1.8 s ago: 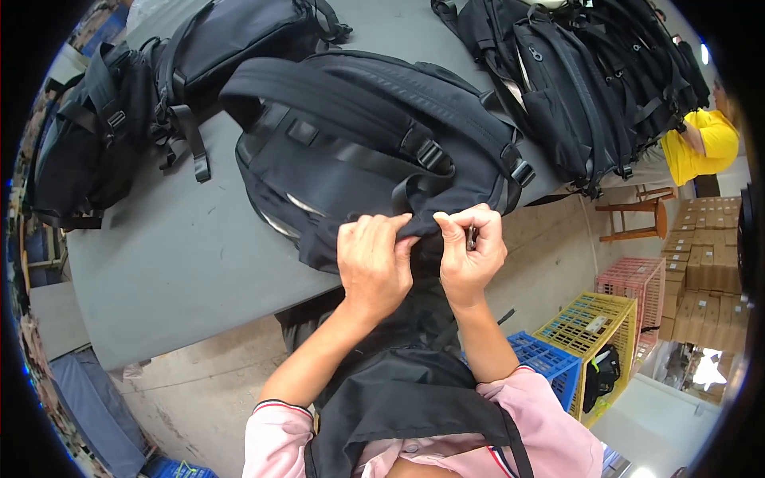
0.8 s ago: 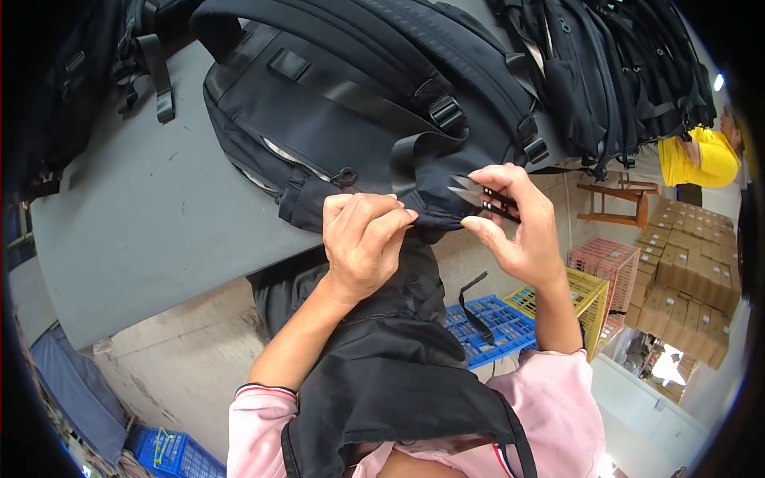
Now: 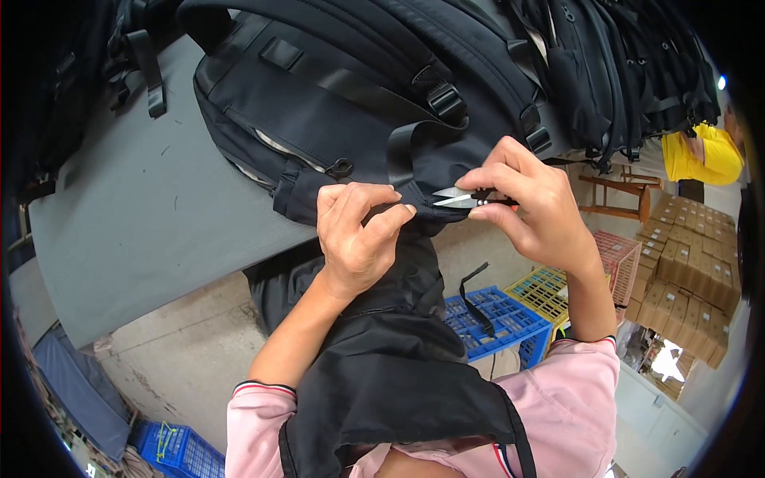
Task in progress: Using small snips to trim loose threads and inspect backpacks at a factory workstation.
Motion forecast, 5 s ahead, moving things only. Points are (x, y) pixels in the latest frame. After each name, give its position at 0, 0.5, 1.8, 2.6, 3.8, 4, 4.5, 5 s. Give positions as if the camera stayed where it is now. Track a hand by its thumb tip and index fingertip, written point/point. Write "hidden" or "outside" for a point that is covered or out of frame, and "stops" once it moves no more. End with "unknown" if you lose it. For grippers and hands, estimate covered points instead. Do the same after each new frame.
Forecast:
black backpack: (365, 96) (364, 96) (366, 99) (367, 102) (364, 98) (367, 99) (371, 106) (333, 159)
thread snips with orange cord: (471, 197) (461, 205) (455, 205) (446, 205) (452, 207) (453, 207) (448, 266) (469, 253)
left hand: (399, 209)/(405, 207) (395, 215)/(406, 208) (393, 215)/(401, 208) (393, 215)/(401, 207) (395, 213)/(401, 207) (395, 212)/(402, 207) (383, 227)/(394, 223) (373, 327)/(383, 308)
right hand: (476, 210)/(472, 187) (478, 210)/(463, 187) (467, 209)/(457, 193) (470, 210)/(465, 200) (459, 217)/(461, 197) (456, 217)/(460, 200) (449, 230)/(455, 223) (438, 251)/(434, 240)

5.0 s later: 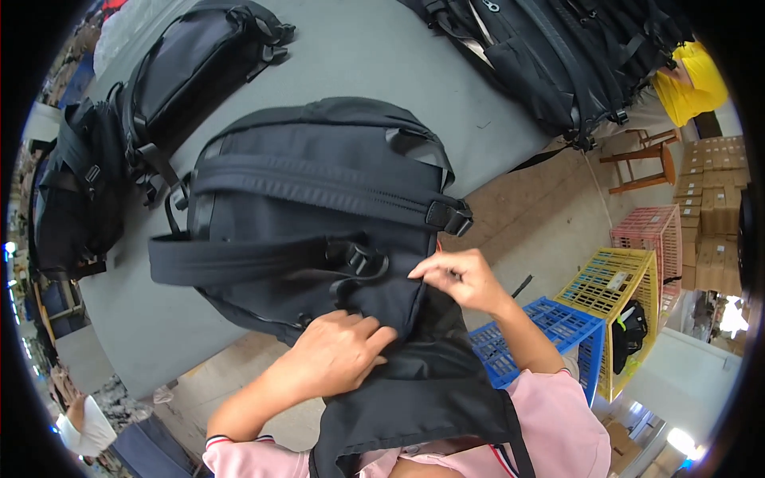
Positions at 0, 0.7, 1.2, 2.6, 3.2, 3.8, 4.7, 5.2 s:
black backpack: (313, 221) (329, 209) (333, 233) (306, 234) (280, 258) (283, 261) (293, 257) (296, 260)
thread snips with orange cord: (452, 274) (446, 163) (443, 207) (407, 216) (453, 153) (429, 162) (477, 138) (474, 150)
left hand: (375, 353)/(379, 335) (396, 136)/(381, 117) (402, 143)/(405, 154) (353, 157)/(359, 149) (342, 206)/(350, 188) (341, 248)/(349, 223) (410, 306)/(416, 288) (443, 300)/(452, 265)
right hand: (421, 278)/(415, 269) (415, 159)/(428, 157) (400, 215)/(432, 201) (377, 216)/(393, 188) (436, 154)/(425, 145) (416, 184)/(417, 180) (481, 154)/(451, 142) (478, 168)/(459, 171)

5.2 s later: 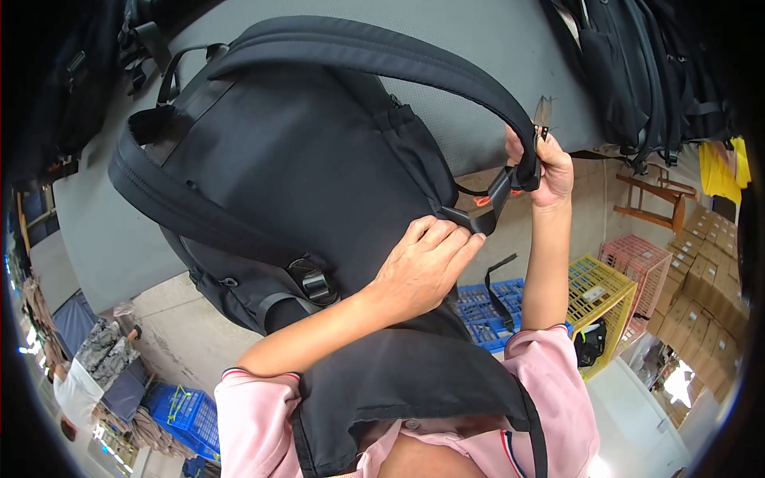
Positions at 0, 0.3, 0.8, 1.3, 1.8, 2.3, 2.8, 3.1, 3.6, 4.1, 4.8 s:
black backpack: (299, 179) (296, 175) (268, 159) (271, 171) (274, 172) (276, 172) (277, 173) (276, 177) (280, 177) (260, 182) (282, 182)
thread snips with orange cord: (543, 122) (535, 121) (478, 168) (474, 196) (451, 191) (450, 193) (454, 201) (462, 201) (477, 202) (507, 130) (493, 112)
left hand: (456, 268)/(480, 235) (442, 253)/(447, 221) (438, 250)/(356, 193) (414, 232)/(378, 186) (423, 239)/(405, 194) (428, 238)/(408, 195) (425, 243)/(412, 200) (422, 243)/(411, 202) (424, 243)/(413, 207) (433, 206)/(408, 204) (465, 228)/(481, 241)
right hand: (542, 142)/(517, 136) (510, 140)/(506, 132) (426, 184)/(438, 179) (448, 207)/(467, 170) (459, 205)/(458, 176) (462, 211)/(456, 181) (461, 218)/(463, 185) (467, 215)/(468, 185) (470, 215)/(475, 184) (471, 124)/(453, 126) (477, 118)/(464, 108)

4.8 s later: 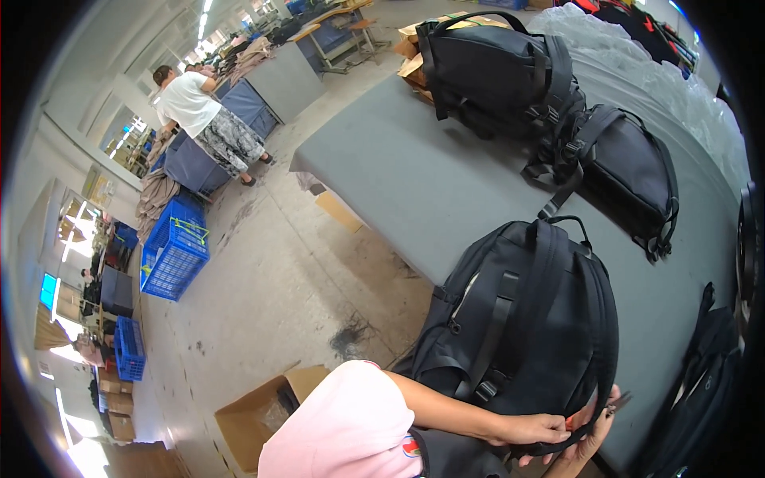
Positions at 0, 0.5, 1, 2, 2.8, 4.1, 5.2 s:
black backpack: (526, 329) (541, 320) (559, 342) (558, 341) (567, 362) (558, 354) (561, 345)
thread snips with orange cord: (616, 405) (600, 379) (584, 422) (579, 416) (566, 451) (614, 441) (588, 428)
left hand: (569, 435)/(559, 449) (552, 425)/(563, 419) (566, 414)/(574, 396) (562, 421)/(574, 398) (574, 368)/(582, 345) (606, 360)/(624, 349) (590, 388)/(590, 392)
right hand: (609, 401)/(608, 393) (584, 377)/(580, 369) (576, 417)/(593, 411) (572, 421)/(587, 411) (554, 438)/(566, 437) (618, 441)/(617, 421) (581, 420)/(597, 420)

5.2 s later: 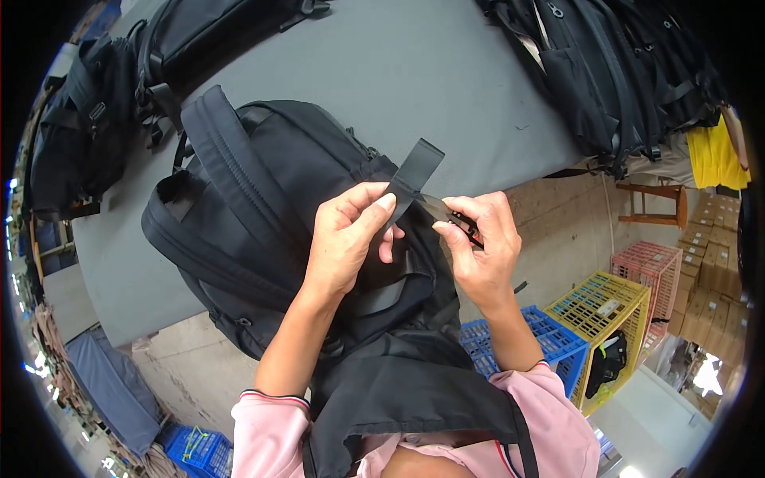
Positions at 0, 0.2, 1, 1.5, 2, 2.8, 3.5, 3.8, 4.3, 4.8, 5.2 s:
black backpack: (293, 227) (292, 228) (290, 228) (288, 226) (286, 225) (287, 215) (237, 260) (251, 261) (261, 235) (229, 235) (317, 186)
thread snips with orange cord: (454, 220) (446, 217) (448, 226) (450, 238) (454, 233) (487, 212) (399, 153) (387, 10) (389, 104) (390, 168) (517, 142)
left hand: (389, 198)/(402, 193) (394, 199)/(406, 197) (388, 203)/(401, 200) (396, 208)/(408, 206) (390, 212)/(401, 186) (419, 267)/(415, 217) (124, 277)/(138, 265) (116, 196)/(133, 188) (129, 291)/(153, 264) (127, 264)/(127, 247) (113, 128)/(129, 98)
right hand: (436, 222)/(451, 203) (436, 218)/(449, 200) (437, 226)/(447, 212) (408, 227)/(411, 215) (440, 240)/(446, 208) (465, 208)/(474, 194) (350, 211)/(344, 172) (347, 17)/(331, 28) (404, 80)/(402, 107) (342, 221)/(348, 145) (486, 155)/(443, 124)

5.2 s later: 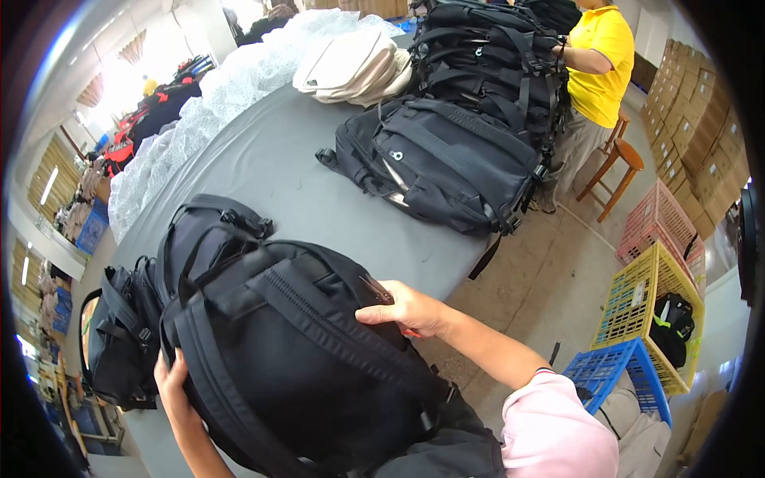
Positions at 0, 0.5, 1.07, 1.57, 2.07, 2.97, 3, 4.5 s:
black backpack: (299, 364) (324, 363) (331, 186) (411, 127) (409, 133) stops
thread snips with orange cord: (380, 293) (376, 280) (396, 61) (451, 180) (442, 181) (365, 309) (367, 299) (276, 292)
black backpack: (209, 237) (209, 237) (209, 237) (209, 237) (205, 242) (217, 330) (228, 342) (246, 354)
left hand: (179, 349)/(180, 332) (241, 329)/(240, 312) (155, 287)/(154, 269) (225, 332)/(227, 323) (226, 293)/(213, 278) (285, 397)/(270, 372) (305, 420)/(287, 395) (250, 295)/(255, 310)
right hand: (357, 315)/(342, 307) (367, 306)/(359, 269) (356, 43)/(352, 55) (467, 156)/(471, 156) (452, 158)/(450, 156) (352, 308)/(338, 303) (354, 299)/(340, 294) (270, 302)/(272, 296)

